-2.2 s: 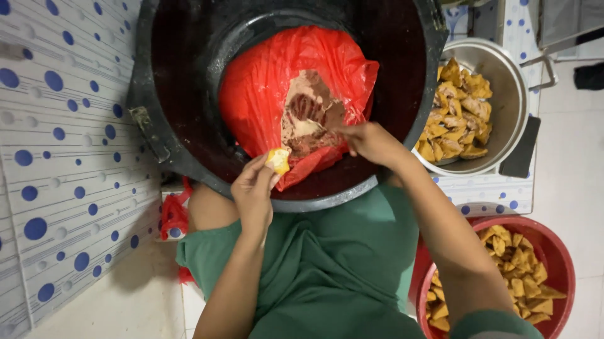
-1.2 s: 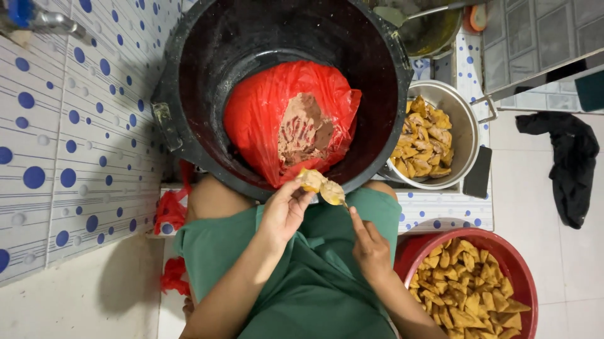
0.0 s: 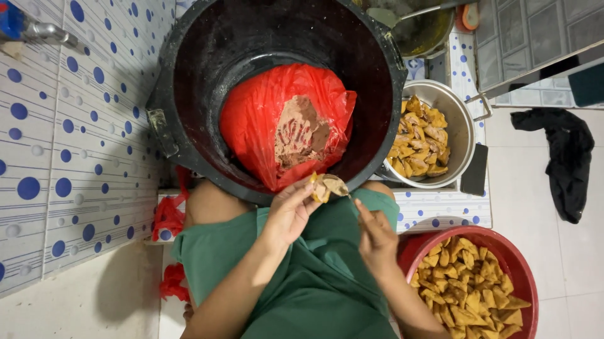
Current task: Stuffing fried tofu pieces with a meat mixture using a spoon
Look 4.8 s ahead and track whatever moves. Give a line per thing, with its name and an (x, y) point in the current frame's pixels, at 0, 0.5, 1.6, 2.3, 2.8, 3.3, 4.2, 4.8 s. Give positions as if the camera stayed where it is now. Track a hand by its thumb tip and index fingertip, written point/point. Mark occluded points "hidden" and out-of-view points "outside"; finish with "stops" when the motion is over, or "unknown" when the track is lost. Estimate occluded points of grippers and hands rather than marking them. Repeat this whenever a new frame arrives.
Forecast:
metal spoon: (347, 194) (347, 210) (363, 213) (360, 198) (407, 189) hidden hidden (504, 278)
fried tofu piece: (320, 188) (329, 197) (335, 211) (345, 227) (417, 186) (415, 173) hidden hidden
left hand: (311, 185)/(315, 176) (317, 194)/(324, 188) (328, 210)/(332, 203) (343, 218)/(352, 214) (322, 187)/(323, 180) (320, 174)/(318, 167) (313, 178)/(313, 169) (314, 179)/(313, 169)
right hand: (365, 221)/(358, 204) (357, 229)/(355, 218) (387, 233)/(373, 217) (349, 235)/(351, 206) (413, 193)/(421, 181) (416, 179)/(423, 172) (459, 300)/(462, 305) (486, 290)/(491, 296)

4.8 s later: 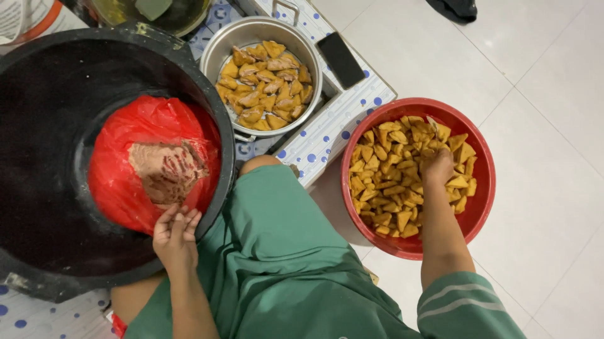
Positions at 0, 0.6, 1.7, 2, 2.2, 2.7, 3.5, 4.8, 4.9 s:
metal spoon: (435, 132) (353, 158) (273, 213) (259, 219) (250, 220) (242, 230) (260, 234) (168, 148) (173, 147)
fried tofu piece: hidden (326, 197) (280, 242) (270, 253) (263, 254) (260, 265) (274, 271) (152, 277) (153, 275)
left hand: (181, 215)/(175, 207) (255, 216)/(255, 207) (293, 251)/(272, 232) (265, 255)/(260, 245) (263, 257)/(257, 252) (254, 265)/(239, 255) (266, 274)/(267, 266) (145, 285)/(151, 275) (145, 283)/(152, 274)
right hand: (429, 154)/(436, 155) (334, 196)/(351, 195) (281, 252)/(282, 239) (277, 251)/(273, 243) (269, 251)/(265, 242) (264, 258)/(258, 251) (277, 262)/(275, 261) (193, 147)/(179, 139) (197, 146)/(187, 140)

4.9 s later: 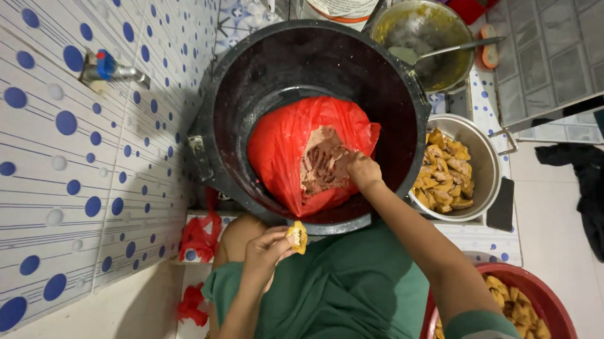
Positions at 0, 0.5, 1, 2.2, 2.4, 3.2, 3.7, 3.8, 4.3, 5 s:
metal spoon: (342, 151) (358, 164) (371, 162) (333, 159) (332, 171) (369, 208) (384, 240) (385, 246) (388, 222) (371, 212)
fried tofu piece: (297, 236) (299, 226) (315, 181) (306, 179) (305, 180) (345, 200) (362, 226) (365, 229) (330, 196) (344, 206)
left hand: (291, 238)/(294, 234) (293, 228)/(294, 221) (315, 179)/(308, 177) (304, 179)/(301, 176) (304, 179)/(301, 176) (341, 198)/(339, 197) (353, 221)/(357, 224) (356, 224)/(358, 222) (319, 192)/(326, 189) (338, 206)/(337, 199)
right hand: (358, 165)/(355, 155) (344, 162)/(359, 163) (388, 171)/(378, 163) (340, 172)/(339, 172) (337, 177)/(332, 176) (379, 232)/(374, 216) (404, 265)/(396, 251) (406, 269)/(398, 257) (416, 246)/(401, 230) (387, 234)/(377, 227)

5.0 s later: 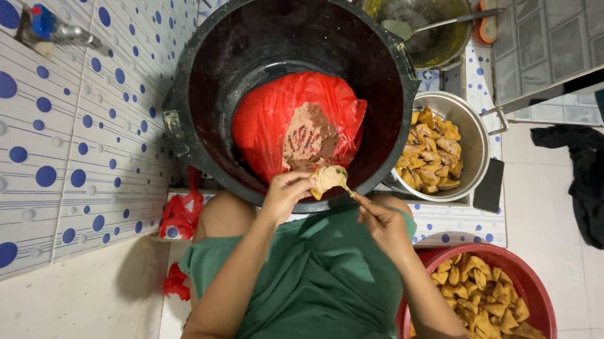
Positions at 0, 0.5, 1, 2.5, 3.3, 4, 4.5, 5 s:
metal spoon: (347, 189) (341, 190) (342, 187) (356, 170) (364, 166) (377, 174) (449, 160) (468, 191)
fried tofu piece: (321, 183) (315, 175) (307, 169) (321, 186) (323, 193) (355, 201) (431, 177) (432, 183)
left hand: (314, 182)/(315, 175) (311, 174)/(310, 167) (303, 168)/(301, 161) (316, 182)/(318, 176) (319, 193)/(322, 183) (336, 191)/(342, 190) (330, 175)/(324, 160) (331, 171)/(327, 159)
right hand: (363, 211)/(353, 204) (356, 212)/(349, 201) (358, 209)/(349, 196) (372, 197)/(364, 187) (377, 192)/(370, 178) (358, 205)/(363, 189) (432, 181)/(443, 179) (450, 209)/(461, 204)

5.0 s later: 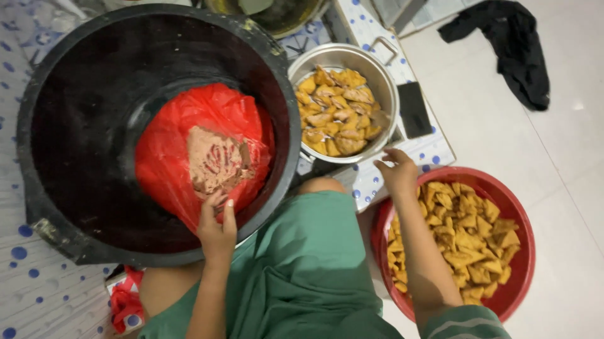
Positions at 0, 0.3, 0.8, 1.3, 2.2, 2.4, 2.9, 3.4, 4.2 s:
metal spoon: (385, 137) (464, 191) (495, 210) (498, 208) (327, 270) (331, 270) (327, 271) (313, 268) (240, 193)
fried tofu piece: hidden hidden hidden (466, 218) (298, 304) (303, 312) (297, 309) (287, 307) (218, 236)
left hand: (228, 199)/(217, 189) (227, 200)/(218, 192) (227, 204)/(220, 196) (215, 208)/(207, 201) (291, 307)/(291, 281) (299, 326)/(295, 295) (299, 316)/(287, 295) (278, 313)/(277, 302) (211, 242)/(210, 234)
right hand: (376, 162)/(385, 151) (434, 212)/(447, 216) (469, 219)/(478, 226) (459, 211)/(472, 228) (304, 315)/(332, 306) (305, 316)/(333, 307) (303, 312)/(329, 305) (300, 301)/(317, 304) (250, 211)/(249, 215)

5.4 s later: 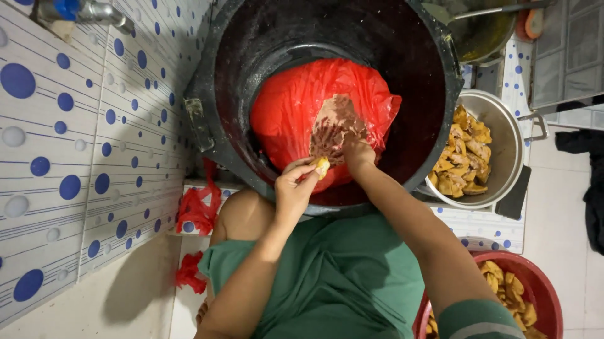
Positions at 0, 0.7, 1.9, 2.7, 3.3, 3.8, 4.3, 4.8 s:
metal spoon: (347, 134) (350, 127) (349, 144) (380, 209) (379, 211) (395, 213) (391, 217) (393, 225)
fried tofu piece: (321, 168) (323, 169) (319, 166) (362, 204) (348, 187) (355, 192) (363, 206) (363, 198)
left hand: (320, 172)/(317, 164) (320, 173)/(318, 166) (318, 169)/(316, 163) (356, 199)/(353, 201) (337, 184)/(341, 183) (348, 194)/(346, 184) (354, 213)/(357, 200) (359, 201)/(357, 185)
right hand: (354, 143)/(360, 136) (355, 140)/(359, 128) (361, 155)/(353, 146) (400, 241)/(390, 222) (401, 246)/(391, 227) (414, 235)/(403, 218) (407, 238)/(396, 223) (415, 246)/(402, 229)

